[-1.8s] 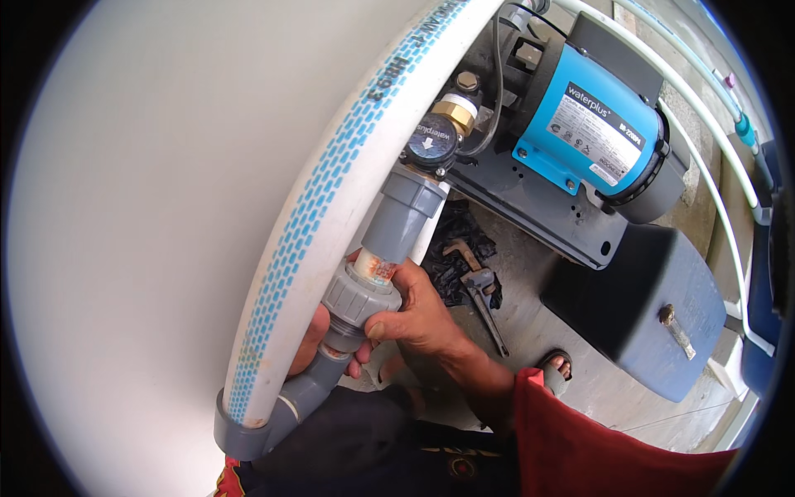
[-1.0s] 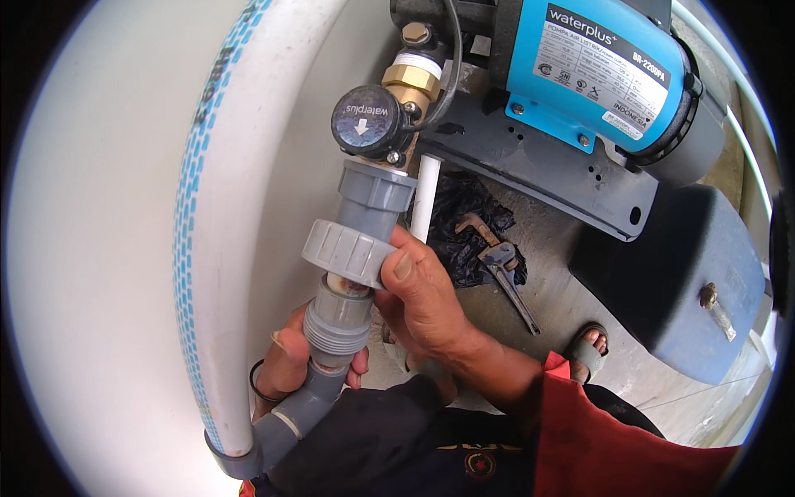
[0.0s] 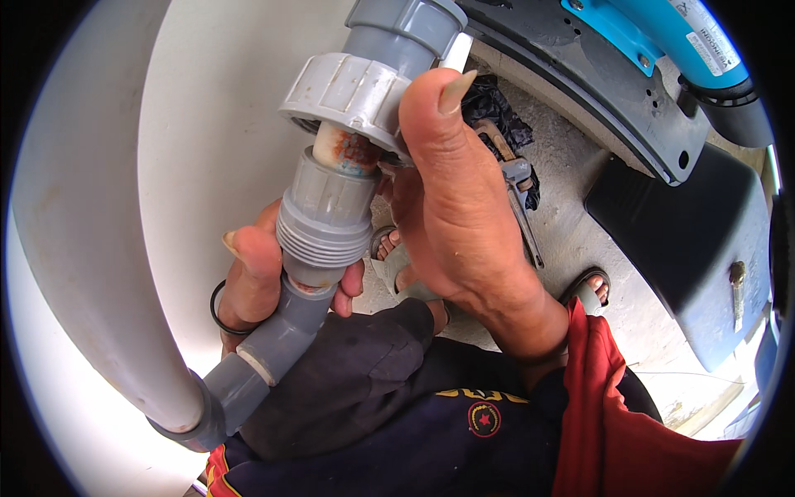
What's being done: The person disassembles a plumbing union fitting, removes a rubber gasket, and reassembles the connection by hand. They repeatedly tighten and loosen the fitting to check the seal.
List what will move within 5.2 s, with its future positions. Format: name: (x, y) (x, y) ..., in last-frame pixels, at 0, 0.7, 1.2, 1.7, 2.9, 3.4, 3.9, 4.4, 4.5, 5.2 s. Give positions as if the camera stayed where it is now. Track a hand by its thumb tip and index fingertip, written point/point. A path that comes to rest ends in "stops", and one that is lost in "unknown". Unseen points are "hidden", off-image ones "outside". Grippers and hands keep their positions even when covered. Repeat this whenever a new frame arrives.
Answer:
gray ribbed PVC union nut: (350, 102) (370, 104) (367, 100) (358, 106) (378, 79) (359, 88) (359, 102) (358, 103) (357, 104) (349, 115)
left hand: (201, 248)/(360, 214) (218, 244)/(364, 220) (210, 250)/(364, 225) (212, 251)/(363, 224) (223, 244)/(362, 222) (213, 248)/(359, 222) (214, 248)/(360, 224) (209, 251)/(358, 221) stops
right hand: (449, 58)/(355, 102) (506, 107)/(343, 84) (464, 89)/(381, 96) (477, 75)/(336, 90) (472, 72)/(358, 71) (423, 90)/(351, 74) (435, 107)/(351, 89) (426, 103)/(345, 87) (434, 97)/(345, 85) (432, 122)/(352, 92)

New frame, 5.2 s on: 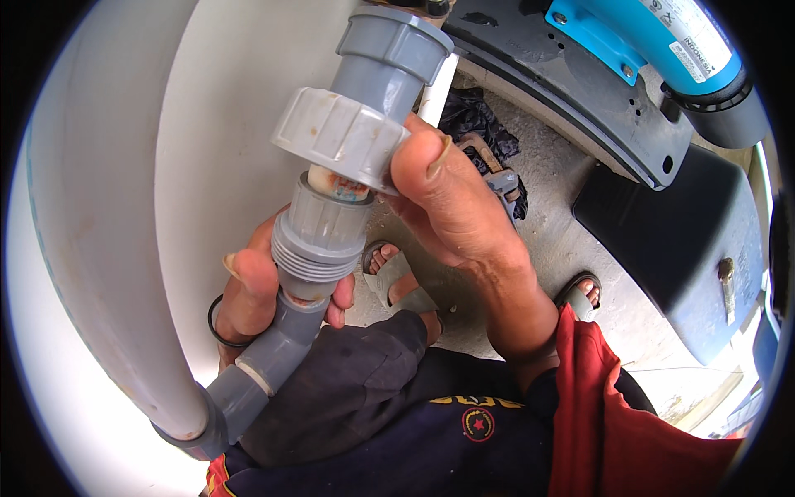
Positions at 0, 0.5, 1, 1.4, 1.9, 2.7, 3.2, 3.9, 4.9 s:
gray ribbed PVC union nut: (340, 138) (362, 113) (345, 112) (352, 132) (347, 130) (335, 129) (339, 133) (347, 130) (340, 215)
left hand: (207, 269)/(347, 230) (214, 269)/(349, 229) (204, 273)/(344, 232) (206, 276)/(347, 236) (204, 273)/(346, 241) (206, 274)/(345, 241) (203, 272)/(347, 240) (222, 271)/(358, 229) (222, 230)/(365, 231)
right hand: (420, 148)/(342, 113) (441, 129)/(334, 84) (436, 125)/(320, 89) (442, 124)/(328, 110) (443, 133)/(324, 129) (370, 138)/(319, 136) (397, 112)/(338, 155) (383, 110)/(341, 132) (378, 231)/(332, 152)

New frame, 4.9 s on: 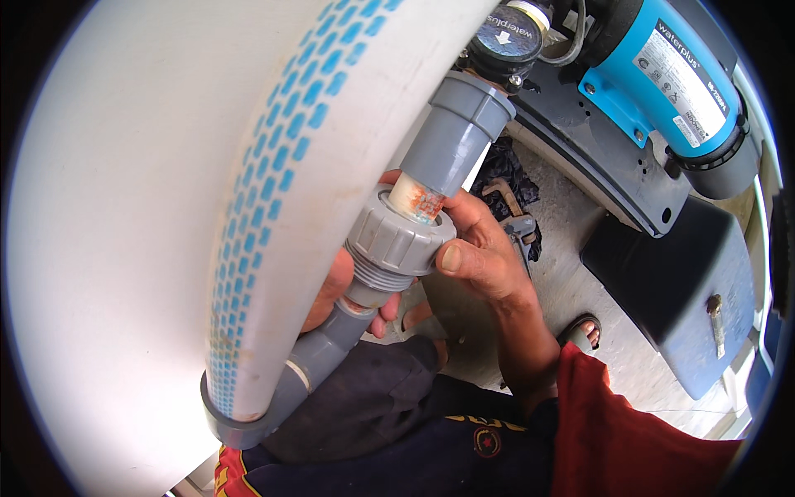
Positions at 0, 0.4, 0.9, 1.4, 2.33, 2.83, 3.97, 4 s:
gray ribbed PVC union nut: (397, 236) (392, 237) (403, 245) (431, 250) (443, 251) (449, 251) hidden hidden
left hand: (307, 229)/(409, 254) (312, 244)/(406, 247) (307, 214)/(414, 241) (335, 246)/(413, 254) (372, 264)/(409, 238) (368, 263)/(414, 250) (396, 282)/(415, 223) (396, 283)/(415, 222)
right hand: (436, 253)/(390, 181) (439, 266)/(379, 187) (427, 268)/(384, 180) (447, 263)/(386, 179) (420, 260)/(402, 183) (457, 262)/(380, 177) (457, 270)/(380, 179) (459, 271)/(382, 180)

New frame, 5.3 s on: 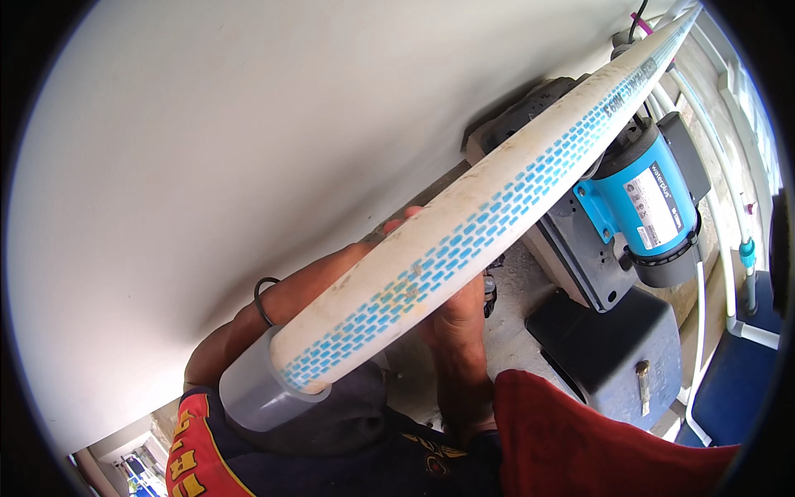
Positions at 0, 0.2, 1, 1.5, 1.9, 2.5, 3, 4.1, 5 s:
gray ribbed PVC union nut: hidden hidden hidden (444, 292) (433, 272) (428, 274) (438, 278) (403, 233) (401, 239)
left hand: (405, 307)/(424, 251) (402, 309)/(420, 256) (395, 309)/(408, 272) (395, 308)/(404, 277) (403, 305)/(402, 286) (413, 312)/(412, 281) (401, 316)/(407, 286) (408, 314)/(415, 267) (381, 333)/(404, 300)
right hand: (424, 264)/(410, 215) (422, 266)/(409, 217) (426, 288)/(407, 212) (479, 293)/(416, 204) (438, 294)/(404, 206) (464, 277)/(409, 206) (431, 282)/(404, 206) (457, 281)/(417, 205) (467, 301)/(405, 210)

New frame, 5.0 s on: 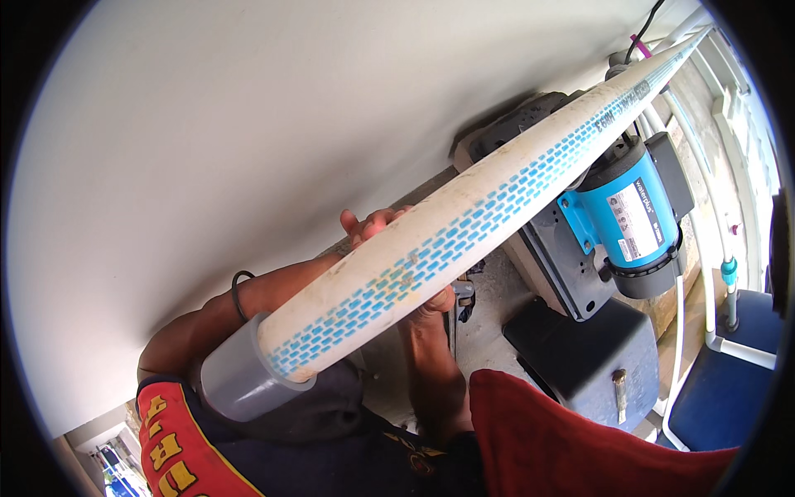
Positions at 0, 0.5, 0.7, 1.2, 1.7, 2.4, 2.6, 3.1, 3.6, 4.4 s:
gray ribbed PVC union nut: (386, 237) (385, 240) hidden hidden hidden hidden (419, 294) (376, 236) (395, 266) (364, 255)
left hand: (361, 329)/(386, 299) (371, 316)/(382, 304) (374, 323)/(385, 306) (365, 330)/(382, 314) (366, 315)/(379, 298) (369, 328)/(385, 307) (371, 324)/(389, 302) (374, 324)/(392, 290) (278, 255)/(311, 268) (298, 378)/(288, 332)
right hand: (448, 301)/(392, 210) (430, 261)/(397, 225) (439, 301)/(391, 208) (391, 274)/(395, 226) (384, 275)/(393, 234) (436, 291)/(391, 211) (436, 301)/(393, 208) (411, 269)/(387, 216) (455, 306)/(382, 198) (358, 256)/(366, 212)

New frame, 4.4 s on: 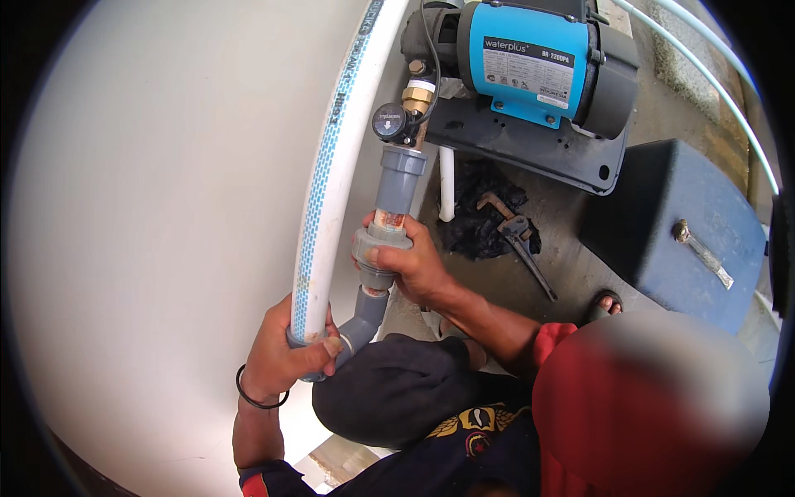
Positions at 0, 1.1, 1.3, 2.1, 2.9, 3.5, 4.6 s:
left hand: (335, 344)/(328, 321) (420, 230)/(393, 211) (414, 224)/(398, 215) (355, 190)/(415, 215) (357, 207)/(398, 211) (371, 216)/(396, 205) (344, 196)/(396, 212)
right hand: (369, 255)/(367, 223) (416, 178)/(359, 204) (413, 184)/(363, 206) (356, 247)/(368, 220) (392, 262)/(361, 224) (394, 244)/(375, 210) (396, 219)/(406, 186)

